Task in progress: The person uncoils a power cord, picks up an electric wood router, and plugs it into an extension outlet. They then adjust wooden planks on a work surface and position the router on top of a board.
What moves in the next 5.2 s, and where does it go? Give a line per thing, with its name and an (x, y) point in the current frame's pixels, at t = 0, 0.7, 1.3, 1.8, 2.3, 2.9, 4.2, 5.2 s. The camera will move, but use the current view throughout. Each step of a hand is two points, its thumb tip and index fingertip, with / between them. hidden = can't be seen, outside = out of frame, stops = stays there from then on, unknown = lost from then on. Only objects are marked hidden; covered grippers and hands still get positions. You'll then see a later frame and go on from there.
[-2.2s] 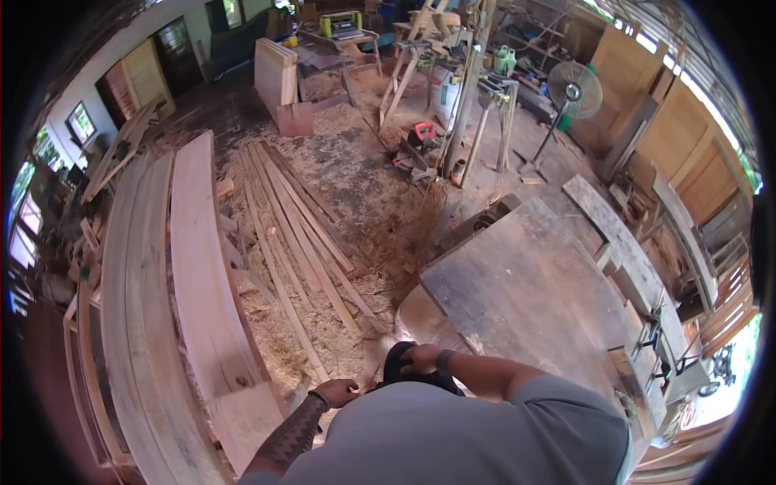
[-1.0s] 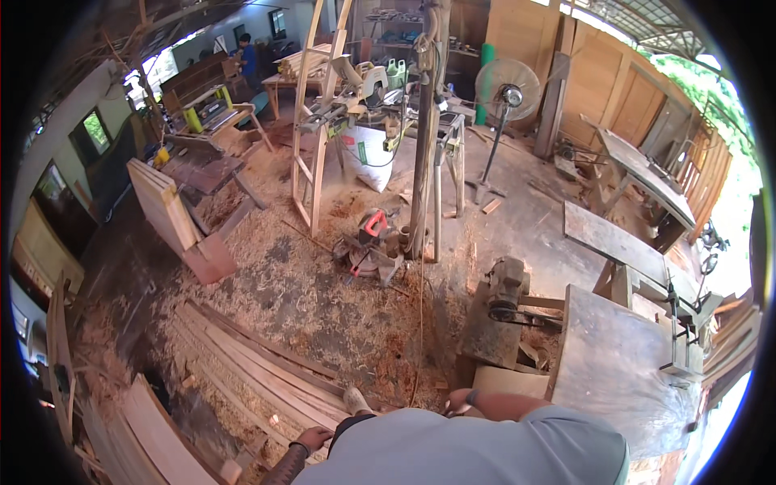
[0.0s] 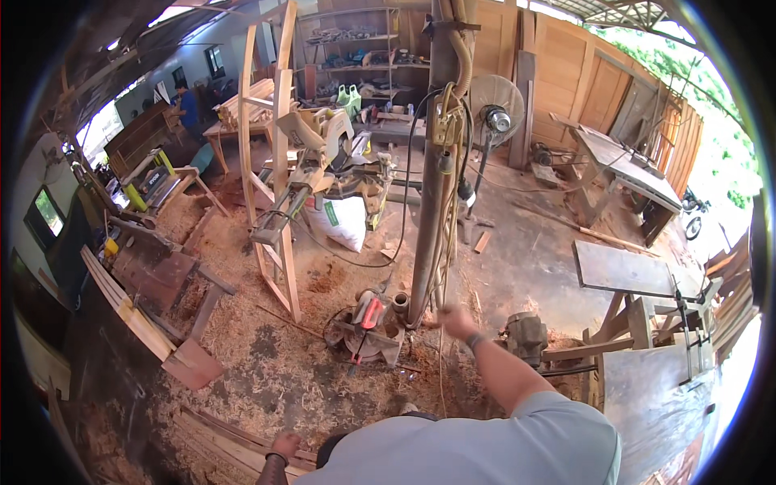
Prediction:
beige power cord: (451, 224) (478, 205) (484, 204) (471, 173) (465, 169) (461, 132) (422, 83) (437, 174)
left hand: (300, 446)/(303, 442) (319, 360)/(318, 361) (423, 147)/(429, 134) (445, 113)/(449, 96) (438, 103)/(455, 95) (441, 110)/(457, 96) (341, 90)/(339, 76) (399, 195)/(404, 180)
right hand: (436, 317)/(440, 314) (473, 238)/(452, 242) (455, 250)/(465, 243) (455, 244)/(456, 244) (451, 245)/(464, 239) (461, 119)/(467, 118) (449, 164)/(451, 162) (410, 223)/(419, 205)

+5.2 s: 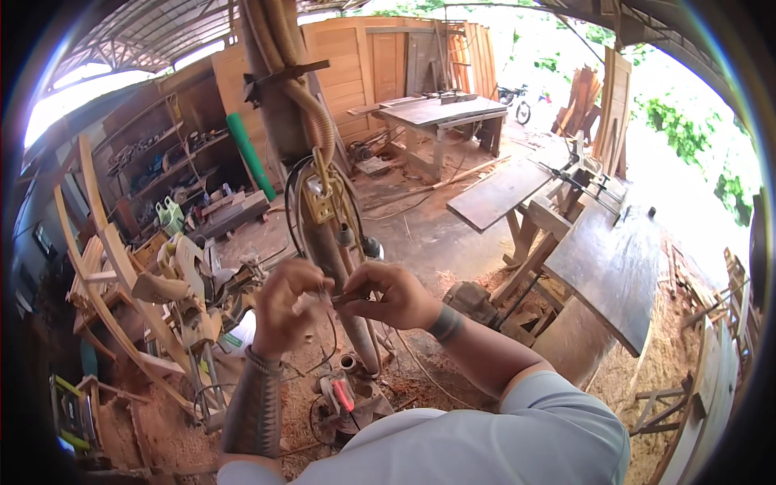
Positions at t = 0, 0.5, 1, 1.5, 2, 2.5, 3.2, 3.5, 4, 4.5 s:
beige power cord: (333, 242) (336, 197) (323, 185) (323, 196) (317, 193) (346, 165) hidden hidden hidden hidden
left hand: (326, 293)/(319, 275) (324, 246)/(328, 234) (312, 230)/(314, 224) (320, 234)/(321, 227) (320, 280)/(319, 278) (382, 478)/(377, 479) outside outside outside outside
right hand: (352, 310)/(347, 288) (343, 261)/(329, 254) (342, 229)/(331, 214) (349, 213)/(340, 197) (348, 207)/(339, 195) (393, 386)/(389, 382) (369, 412)/(365, 409) (310, 478)/(309, 474) outside outside

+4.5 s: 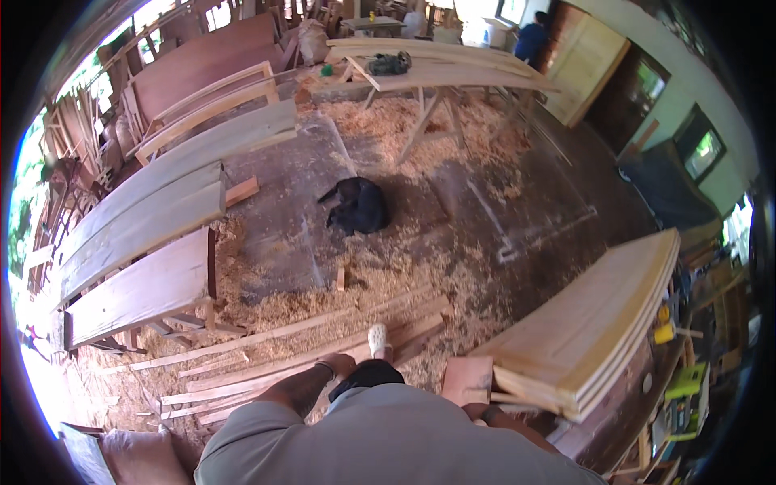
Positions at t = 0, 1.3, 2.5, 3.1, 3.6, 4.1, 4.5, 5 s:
left hand: (359, 374)/(354, 370) (350, 251)/(356, 250) (242, 127)/(225, 139) (219, 151)/(201, 167) (207, 157)/(194, 174) (183, 175)/(184, 190) unknown
right hand: (453, 422)/(451, 418) (436, 174)/(438, 177) (347, 88)/(345, 91) (291, 92)/(292, 95) (258, 106)/(258, 112) (211, 112)/(211, 117) (191, 122)/(193, 123) (166, 144)/(169, 145)

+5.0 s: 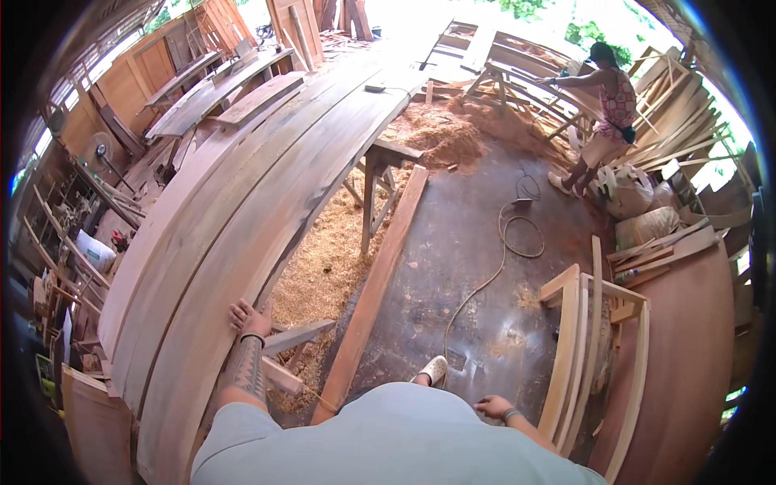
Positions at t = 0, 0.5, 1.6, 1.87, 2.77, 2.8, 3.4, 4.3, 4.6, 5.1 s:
left hand: (269, 305)/(237, 302) (287, 275)/(251, 277) (408, 153)/(405, 155) (436, 169)/(436, 173) (481, 212)/(485, 222) (481, 212)/(485, 223) (456, 196)/(459, 207) (480, 216)/(471, 220) (508, 254)/(503, 261) (499, 296)/(492, 299)
right hand: (474, 407)/(477, 406) (491, 310)/(494, 310) (511, 193)/(515, 196) (481, 168)/(484, 170) (382, 110)/(380, 110) (379, 108)/(378, 106) (372, 114)/(372, 113) (428, 168)/(418, 175) (447, 218)/(438, 226) (429, 267)/(423, 260)

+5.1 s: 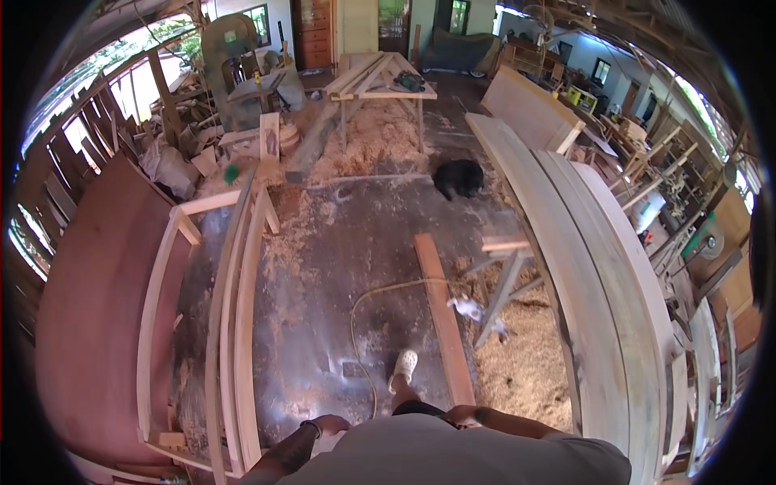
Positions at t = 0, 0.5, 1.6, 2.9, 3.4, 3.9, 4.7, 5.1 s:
green electric wood router: (409, 82) (409, 82) (409, 82) (408, 83) (401, 79) (387, 98) (486, 120) (504, 124)
left hand: (345, 431)/(351, 428) (306, 346)/(315, 341) (340, 187)/(341, 191) (396, 92)/(397, 98) (388, 97)/(388, 101) (382, 122)/(378, 131) (518, 150)/(507, 158) (524, 159)/(511, 158)
right hand: (438, 421)/(445, 427) (429, 323)/(437, 323) (425, 206)/(427, 210) (423, 97)/(419, 102) (407, 89)/(405, 90) (368, 100)/(361, 103) (475, 169)/(476, 165) (504, 171)/(496, 164)

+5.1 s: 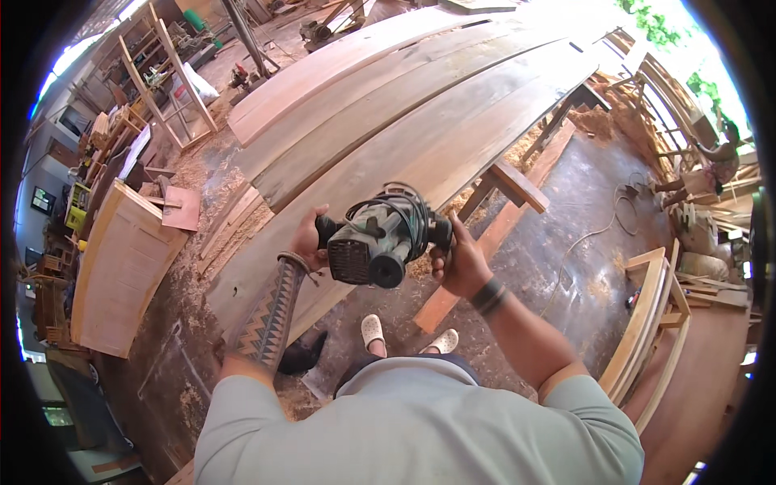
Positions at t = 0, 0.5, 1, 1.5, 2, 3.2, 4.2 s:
green electric wood router: (381, 240) (362, 207) (374, 187) (381, 177) (379, 177) (388, 171) (380, 170)
left hand: (324, 207)/(338, 232) (324, 208)/(340, 215) (345, 197)/(350, 201) (344, 187)/(348, 193) (344, 186)/(355, 189) (366, 201)/(371, 186) (338, 160)/(350, 158)
right hand: (454, 215)/(436, 237) (442, 171)/(430, 186) (441, 186)/(454, 176) (445, 275)/(454, 279) (344, 262)/(341, 258) (501, 322)/(504, 318) (345, 264)/(350, 249)

